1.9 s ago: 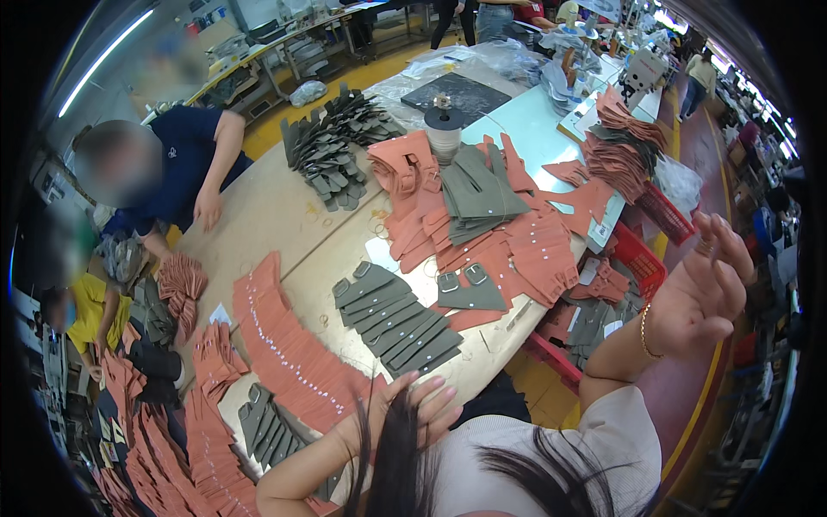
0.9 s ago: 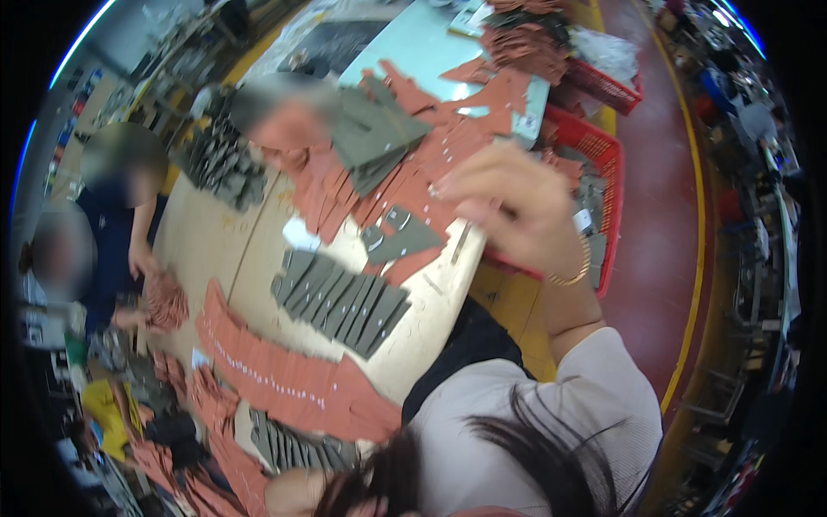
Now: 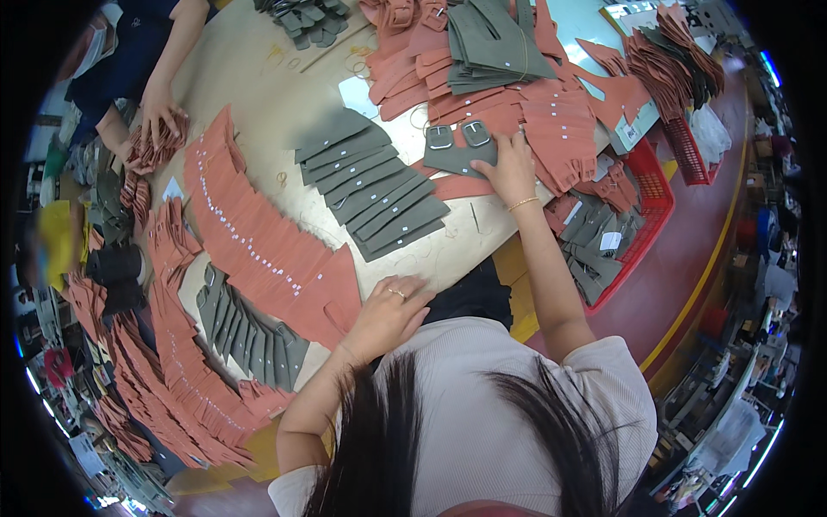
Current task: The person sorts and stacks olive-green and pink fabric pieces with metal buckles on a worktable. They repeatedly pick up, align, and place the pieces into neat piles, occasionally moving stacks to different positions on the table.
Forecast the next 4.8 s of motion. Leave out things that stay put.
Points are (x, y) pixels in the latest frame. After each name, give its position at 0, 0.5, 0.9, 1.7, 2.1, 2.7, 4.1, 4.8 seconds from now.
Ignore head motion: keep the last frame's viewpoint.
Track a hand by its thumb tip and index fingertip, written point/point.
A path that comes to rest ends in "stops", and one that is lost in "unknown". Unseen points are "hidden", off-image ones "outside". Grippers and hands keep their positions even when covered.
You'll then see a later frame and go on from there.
left hand: (425, 313)/(432, 294) (421, 310)/(425, 293) (421, 308)/(423, 291) (418, 308)/(419, 288) (412, 305)/(413, 284) (416, 305)/(417, 285) stops
right hand: (477, 164)/(497, 135) (485, 149)/(502, 130) (518, 77)/(506, 83) (545, 51)/(519, 66) (545, 55)/(512, 60) (541, 44)/(513, 53) (533, 41)/(512, 39) (535, 41)/(510, 38)

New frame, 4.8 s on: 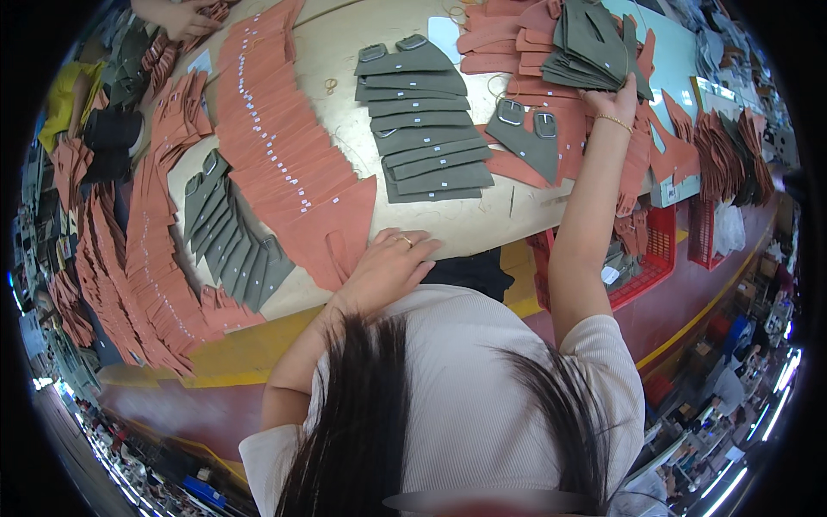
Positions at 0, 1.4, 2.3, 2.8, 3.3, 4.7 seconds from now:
bundle of olive-green fabric pieces: (593, 52) (600, 50) (656, 1) (380, 167) (343, 249) (345, 236)
left hand: (429, 266)/(437, 244) (427, 268)/(429, 234) (445, 255)/(440, 175) (370, 244)/(372, 173) (347, 272)/(376, 206) (280, 255)/(309, 199)
right hand: (631, 73)/(608, 58) (629, 62)/(615, 55) (701, 75)/(676, 34) (493, 176)/(499, 117) (438, 314)/(376, 274) (386, 291)/(323, 264)

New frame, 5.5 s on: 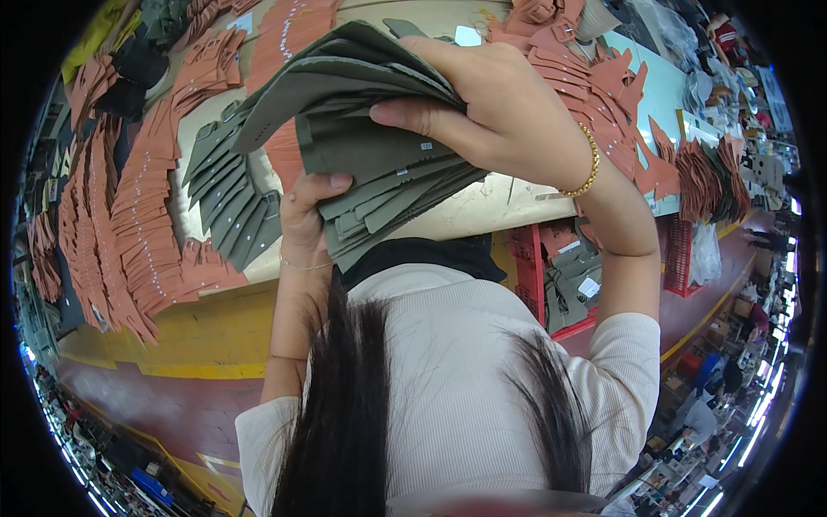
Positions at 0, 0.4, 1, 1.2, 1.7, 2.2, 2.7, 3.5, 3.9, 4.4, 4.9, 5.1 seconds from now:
bundle of olive-green fabric pieces: (375, 142) (322, 136) (223, 203) (202, 203) (206, 173) (253, 110) (356, 73) (346, 84) (325, 69) (399, 95) (421, 147) (422, 139)
left hand: (335, 181)/(362, 129) (279, 174)/(310, 113) (214, 254)/(231, 201) (201, 271)/(216, 209) (217, 219)/(229, 183) (258, 175)/(252, 134) (348, 145)/(330, 94) (350, 150)/(326, 110) (337, 125)/(314, 97) (395, 148)/(386, 127) (391, 167)/(378, 130) (381, 155)/(376, 126)
right hand: (381, 121)/(381, 78) (366, 181)/(321, 117) (269, 175)/(255, 149) (237, 186)/(242, 141) (231, 186)/(231, 109) (350, 85)/(360, 59) (459, 84)/(472, 80) (460, 78)/(465, 79) (453, 83)/(449, 85) (384, 81)/outside (374, 91)/outside (394, 87)/(380, 6)

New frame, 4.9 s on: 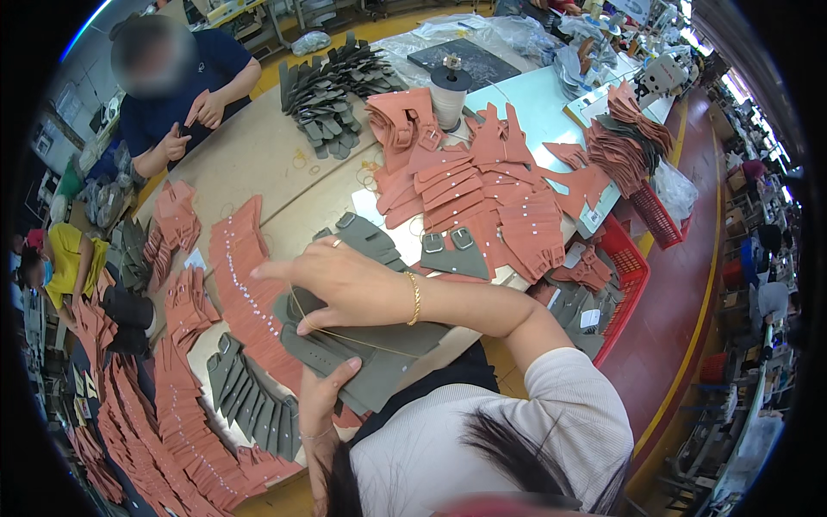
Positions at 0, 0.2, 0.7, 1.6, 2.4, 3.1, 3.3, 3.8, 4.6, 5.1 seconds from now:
bundle of olive-green fabric pieces: (362, 343) (361, 335) (310, 341) (290, 342) (268, 331) (297, 501) outside outside outside hidden
left hand: (353, 361)/(334, 332) (341, 357)/(331, 329) (354, 357)/(334, 334) (313, 354)/(307, 334) (237, 383)/(248, 369) (301, 512)/(298, 495) outside outside outside outside
right hand: (308, 329)/(261, 273) (320, 314)/(275, 271) (287, 284)/(259, 234) (372, 260)/(359, 228) (368, 350)/(344, 325) (368, 342)/(344, 320) (373, 347)/(350, 322) (435, 466)/(408, 466) outside outside

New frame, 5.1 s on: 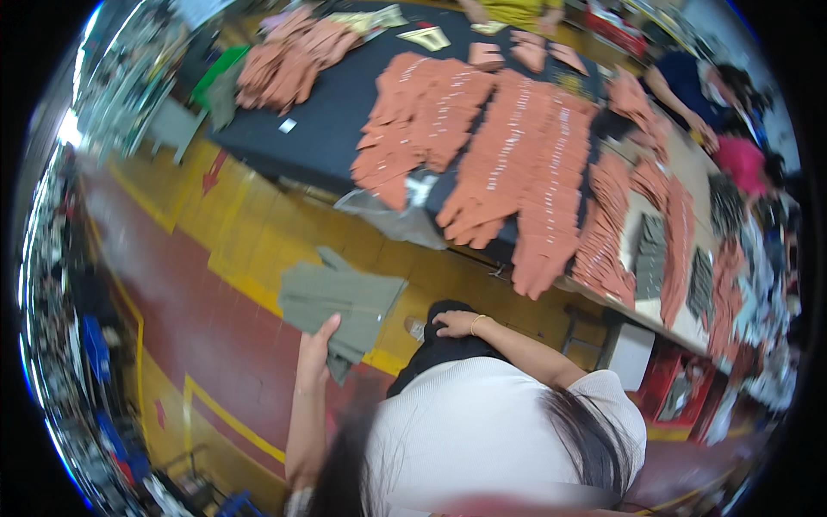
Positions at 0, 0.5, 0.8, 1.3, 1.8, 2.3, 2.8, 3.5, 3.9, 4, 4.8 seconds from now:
bundle of olive-green fabric pieces: (339, 305) (224, 214) (187, 158) (180, 112) (199, 102) (190, 101) (185, 80) (164, 114) hidden hidden hidden
bundle of olive-green fabric pieces: hidden (220, 105) (220, 105) (220, 105) (229, 108) (194, 108) (187, 135) (239, 280) (355, 358) (380, 371) (628, 389)
left hand: (336, 319)/(331, 303) (239, 240)/(242, 237) (196, 185)/(208, 183) (203, 161)/(212, 170) (225, 108)/(234, 87) (183, 115)/(189, 97) (173, 139)/(186, 122) (224, 281)/(272, 256) (331, 363)/(385, 343) (356, 372)/(408, 354) (633, 387)/(636, 356)
right hand: (435, 333)/(431, 322) (323, 215)/(327, 216) (273, 154)/(271, 170) (212, 124)/(225, 118) (230, 129)/(233, 115) (213, 122)/(219, 112) (217, 97)/(220, 82) (221, 275)/(226, 286) (344, 377)/(343, 377) (370, 399)/(368, 394) (586, 434)/(584, 428)

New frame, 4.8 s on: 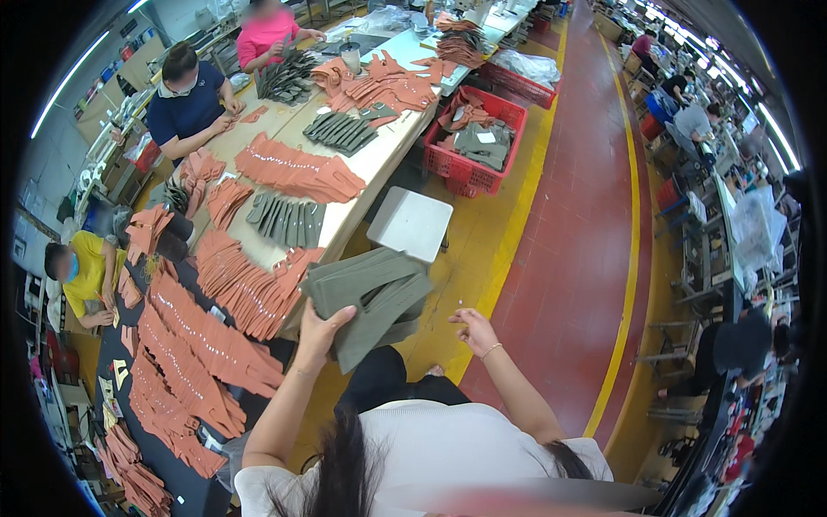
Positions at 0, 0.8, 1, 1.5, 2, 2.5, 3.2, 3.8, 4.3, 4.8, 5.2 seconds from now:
bundle of olive-green fabric pieces: (371, 300) (322, 176) (307, 183) (290, 173) (298, 140) (298, 178) (289, 185) (276, 153) (325, 115) (323, 124) (306, 132)
left hand: (353, 309)/(332, 291) (315, 170)/(305, 167) (301, 179)/(289, 178) (289, 169)/(271, 177) (290, 131)/(274, 146) (285, 175)/(282, 186) (282, 188)/(277, 197) (280, 155)/(272, 165) (330, 124)/(316, 132) (331, 136)/(322, 143) (324, 148)/(306, 146)
right hand: (462, 310)/(455, 312) (452, 226)/(464, 230) (422, 136)/(429, 128) (375, 27)/(378, 17) (389, 10)/(391, 10) (372, 76)/(370, 75) (378, 108)/(379, 108) (350, 114)/(345, 112) (345, 104)/(335, 105) (339, 113)/(328, 96) (340, 119)/(319, 104)

